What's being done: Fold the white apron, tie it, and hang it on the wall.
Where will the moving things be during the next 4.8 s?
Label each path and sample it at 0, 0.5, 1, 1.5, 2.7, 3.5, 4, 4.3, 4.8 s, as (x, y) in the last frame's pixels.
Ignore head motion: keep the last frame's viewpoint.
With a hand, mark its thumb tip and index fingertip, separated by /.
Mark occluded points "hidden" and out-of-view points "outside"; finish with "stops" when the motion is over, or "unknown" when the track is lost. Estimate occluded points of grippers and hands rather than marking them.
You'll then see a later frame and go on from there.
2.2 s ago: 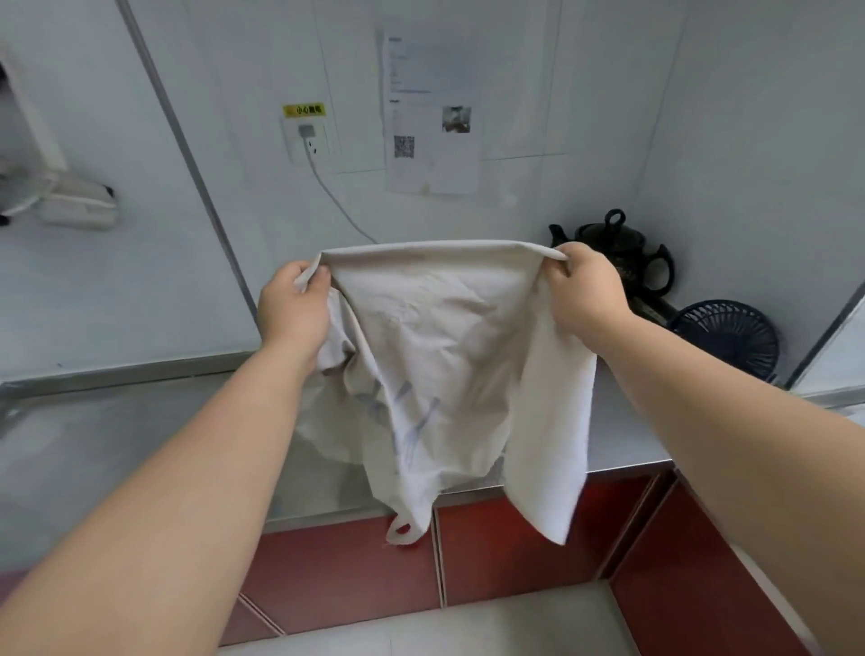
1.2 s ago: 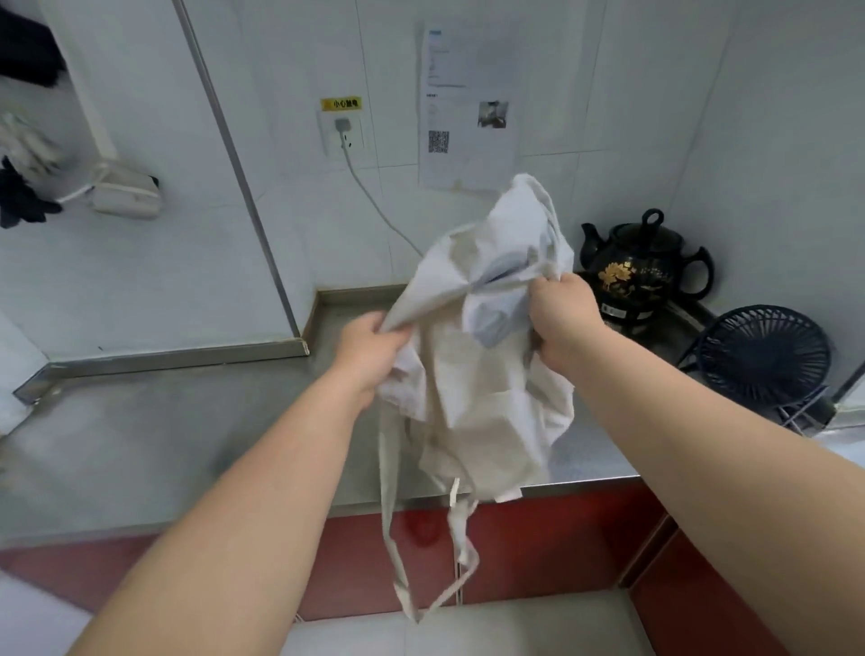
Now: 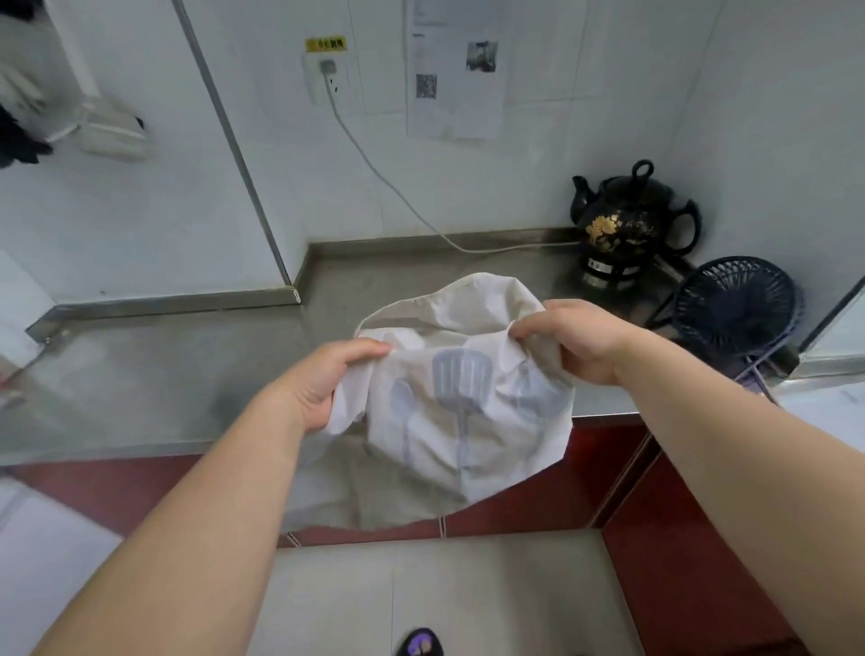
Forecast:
white apron with utensil print: (446, 399) (447, 440) (483, 469) (521, 483) (474, 412) (458, 320) (420, 251) (415, 305) (418, 330)
left hand: (397, 352)/(408, 353) (416, 384)/(411, 372) (414, 371)/(417, 391) (417, 383)/(427, 372) (336, 314)/(322, 323) (359, 176)/(340, 152) (360, 118)/(340, 108) (382, 263)/(380, 264) (390, 316)/(375, 311)
right hand: (504, 337)/(507, 330) (458, 367)/(473, 371) (483, 314)/(459, 336) (570, 305)/(560, 320) (572, 276)/(559, 286) (522, 172)/(534, 136) (454, 115)/(471, 93) (429, 252)/(449, 224) (437, 311)/(449, 285)

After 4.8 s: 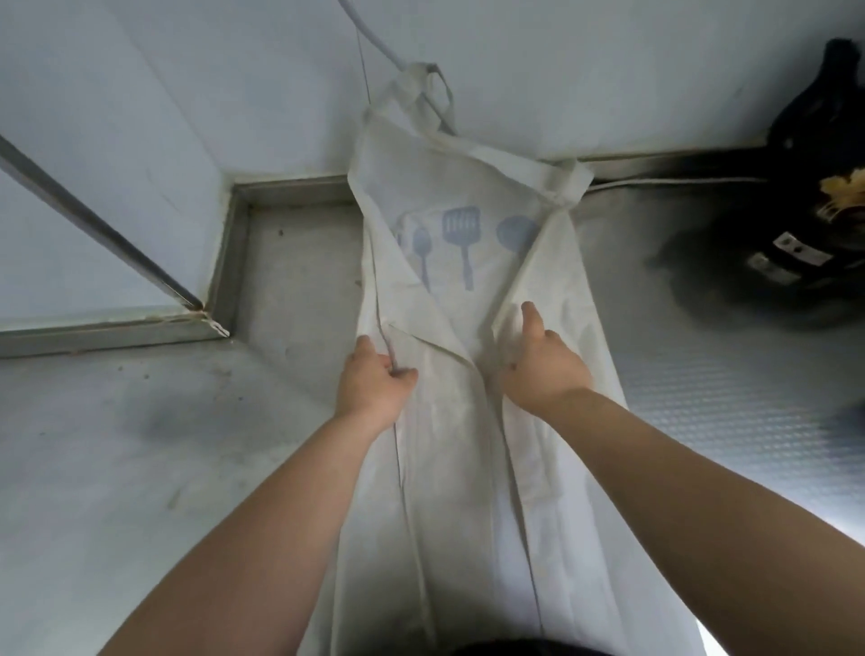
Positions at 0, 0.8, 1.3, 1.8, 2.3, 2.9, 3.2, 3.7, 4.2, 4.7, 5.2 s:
white apron with utensil print: (466, 399) (491, 371) (516, 380) (515, 373) (475, 363) (474, 351) (478, 346) (489, 355) (486, 362) (474, 349) (468, 342)
left hand: (412, 367)/(380, 346) (477, 317)/(497, 290) (558, 297)/(545, 288) (533, 269)/(537, 269) (384, 272)/(390, 237) (442, 299)/(439, 273) (442, 301)/(437, 276) (458, 289)/(444, 298) (423, 250)/(424, 267) (411, 214)/(418, 238) (395, 230)/(392, 237)
right hand: (505, 366)/(524, 302) (567, 291)/(559, 284) (572, 280)/(556, 292) (607, 299)/(599, 307) (501, 248)/(498, 260) (484, 272)/(497, 279) (465, 229)/(467, 229) (693, 192)/(707, 177) (526, 305)/(539, 261) (495, 256)/(497, 248) (482, 276)/(484, 253)

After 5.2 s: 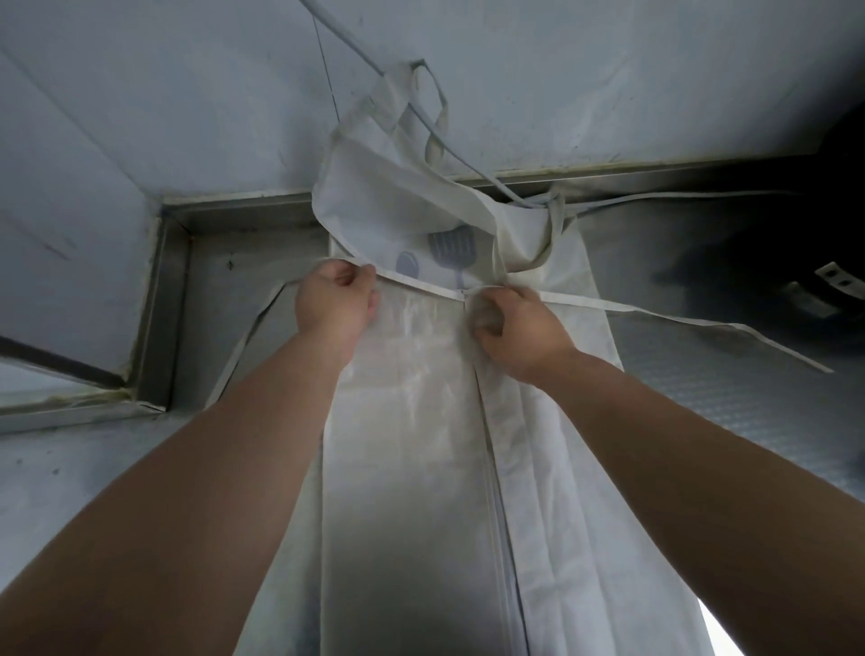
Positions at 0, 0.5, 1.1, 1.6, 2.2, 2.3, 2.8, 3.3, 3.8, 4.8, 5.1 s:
white apron with utensil print: (466, 406) (475, 437) (492, 487) (492, 487) (505, 533) (505, 539) (504, 539) (506, 550) (503, 546) (505, 537) (505, 527)
left hand: (371, 263)/(368, 273) (418, 401)/(411, 382) (438, 598)/(393, 527) outside outside outside outside outside outside outside outside
right hand: (480, 319)/(481, 286) (518, 359)/(498, 328) (549, 571)/(553, 502) outside/(542, 643) outside outside outside outside outside outside outside

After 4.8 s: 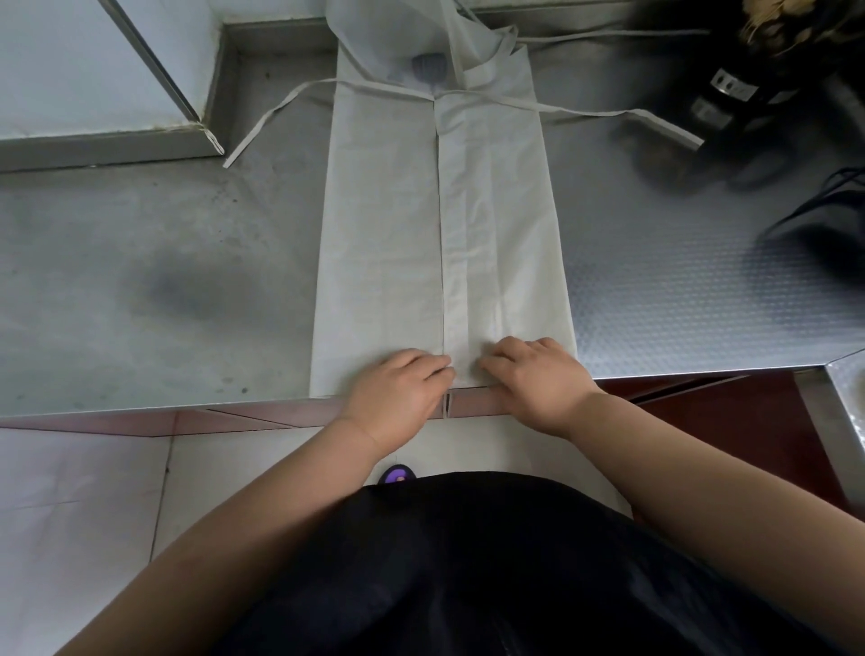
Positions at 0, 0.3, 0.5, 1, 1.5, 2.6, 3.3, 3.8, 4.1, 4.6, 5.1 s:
white apron with utensil print: (441, 210) (440, 201) (440, 193) (441, 191) (440, 189) (440, 190) (437, 177) (438, 163) (437, 165) (438, 162) (440, 177)
left hand: (433, 385)/(444, 377) (441, 330)/(436, 347) (445, 303)/(443, 314) (447, 306)/(436, 291) (435, 325)/(444, 317) (322, 310)/(314, 324) (407, 329)/(416, 296) (339, 274)/(336, 282) (334, 271)/(326, 280) (356, 295)/(379, 281) (398, 343)/(386, 294)
right hand: (496, 376)/(488, 369) (493, 335)/(492, 334) (491, 312)/(490, 315) (492, 300)/(490, 301) (550, 310)/(559, 289) (438, 320)/(444, 302) (462, 301)/(469, 301) (505, 265)/(522, 270) (517, 261)/(526, 262) (508, 276)/(505, 260) (489, 317)/(507, 281)

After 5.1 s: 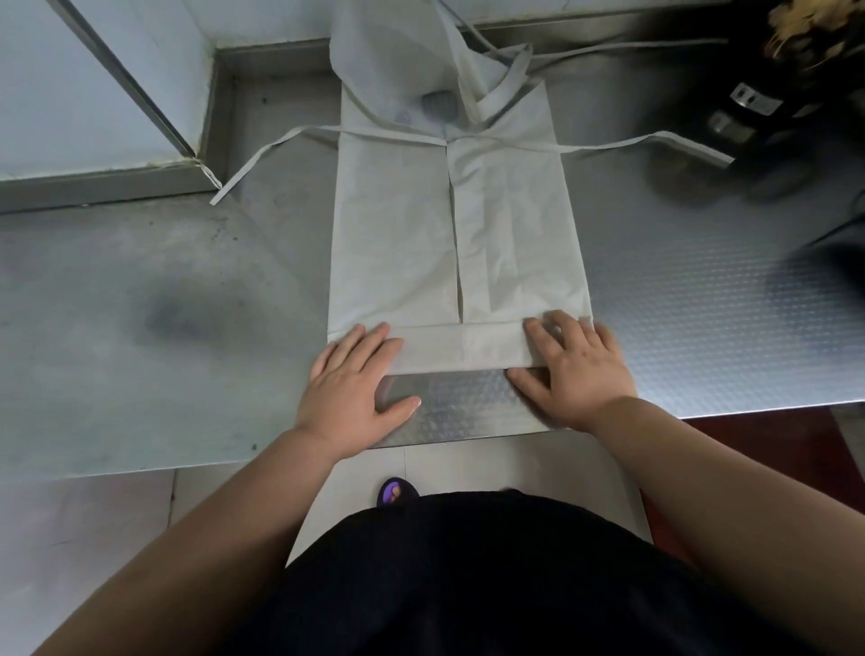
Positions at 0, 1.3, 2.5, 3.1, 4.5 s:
white apron with utensil print: (453, 210) (464, 250) (465, 227) (458, 214) (456, 237)
left hand: (417, 395)/(400, 336) (352, 395)/(382, 365) (406, 388)/(387, 339) (351, 319)/(342, 286) (434, 363)/(429, 310)
right hand: (512, 364)/(527, 317) (589, 382)/(565, 352) (535, 375)/(545, 321) (571, 317)/(573, 276) (485, 353)/(492, 304)

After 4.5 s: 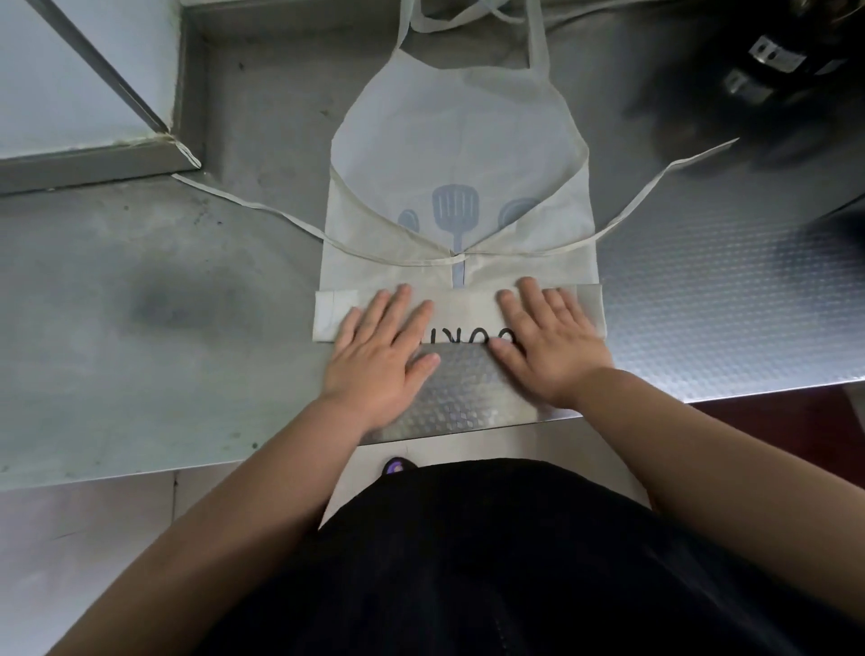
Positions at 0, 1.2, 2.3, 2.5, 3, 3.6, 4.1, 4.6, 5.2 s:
white apron with utensil print: (457, 216) (456, 261) (459, 231) (459, 230) (457, 232) (444, 319) (443, 289) (445, 294) (444, 304)
left hand: (437, 351)/(430, 295) (333, 324)/(335, 304) (360, 294)/(354, 308) (363, 296)/(340, 305) (415, 360)/(398, 315) (370, 456)/(379, 412) (353, 346)/(338, 340) (453, 409)/(440, 339) (406, 421)/(387, 375)
right hand: (491, 340)/(496, 287) (559, 321)/(581, 316) (543, 297)/(543, 289) (540, 298)/(553, 282) (529, 336)/(544, 295) (540, 440)/(541, 387) (540, 326)/(559, 324) (473, 374)/(475, 323) (501, 369)/(525, 381)

